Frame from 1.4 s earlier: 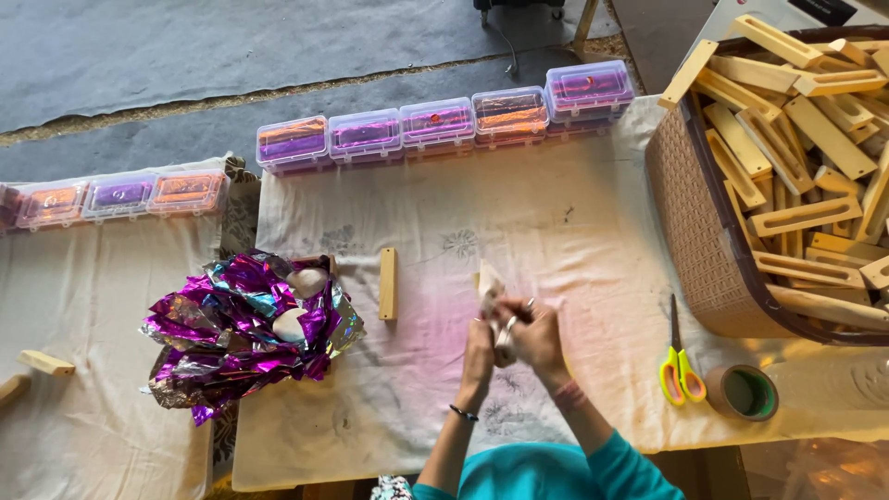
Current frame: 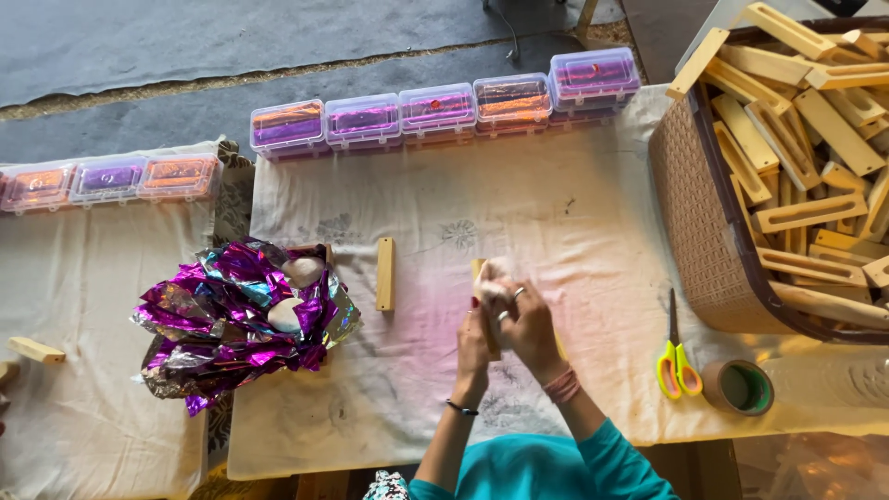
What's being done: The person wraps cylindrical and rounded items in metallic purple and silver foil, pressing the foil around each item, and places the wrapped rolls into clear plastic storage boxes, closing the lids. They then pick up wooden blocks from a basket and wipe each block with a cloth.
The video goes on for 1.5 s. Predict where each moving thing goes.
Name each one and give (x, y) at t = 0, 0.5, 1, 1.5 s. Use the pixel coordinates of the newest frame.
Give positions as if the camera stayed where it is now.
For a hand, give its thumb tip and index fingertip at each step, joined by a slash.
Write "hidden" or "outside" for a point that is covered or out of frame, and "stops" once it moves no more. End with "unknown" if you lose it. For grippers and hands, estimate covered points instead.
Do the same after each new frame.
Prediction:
slotted wooden block: (486, 311) (474, 283) (468, 281) (508, 297)
white wiping cloth: (496, 282) (489, 300) (475, 291) (526, 275)
left hand: (473, 304)/(495, 306) (467, 302)/(487, 293) (461, 308)/(489, 314) (503, 321)/(506, 316)
right hand: (502, 306)/(495, 286) (503, 320)/(499, 295) (484, 320)/(479, 279) (533, 252)/(513, 255)

